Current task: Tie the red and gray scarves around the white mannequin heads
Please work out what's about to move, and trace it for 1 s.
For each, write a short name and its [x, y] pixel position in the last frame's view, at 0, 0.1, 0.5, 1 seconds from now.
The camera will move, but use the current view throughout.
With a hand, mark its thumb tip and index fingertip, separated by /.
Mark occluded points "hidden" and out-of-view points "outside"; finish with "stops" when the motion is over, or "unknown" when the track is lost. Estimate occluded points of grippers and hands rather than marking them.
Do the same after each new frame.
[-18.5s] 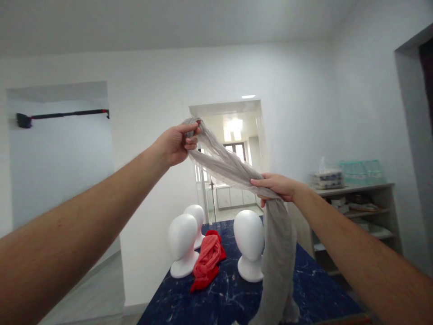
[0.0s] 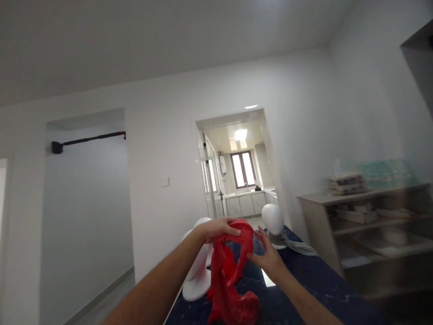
coral red scarf: [229, 269] [233, 270] [244, 205] [238, 207]
left hand: [241, 234]/[247, 227] [245, 240]/[251, 229] [229, 209]/[228, 212] [221, 209]/[218, 210]

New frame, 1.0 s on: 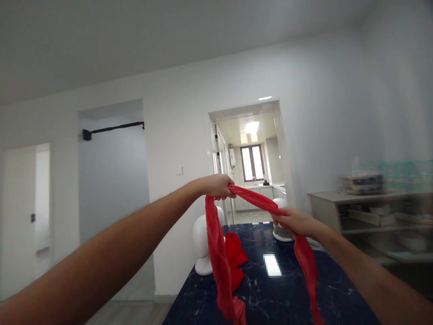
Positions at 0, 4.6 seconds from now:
coral red scarf: [250, 197] [277, 229]
left hand: [235, 197]/[231, 198] [244, 226]/[249, 213]
right hand: [269, 217]/[276, 226] [316, 238]/[316, 243]

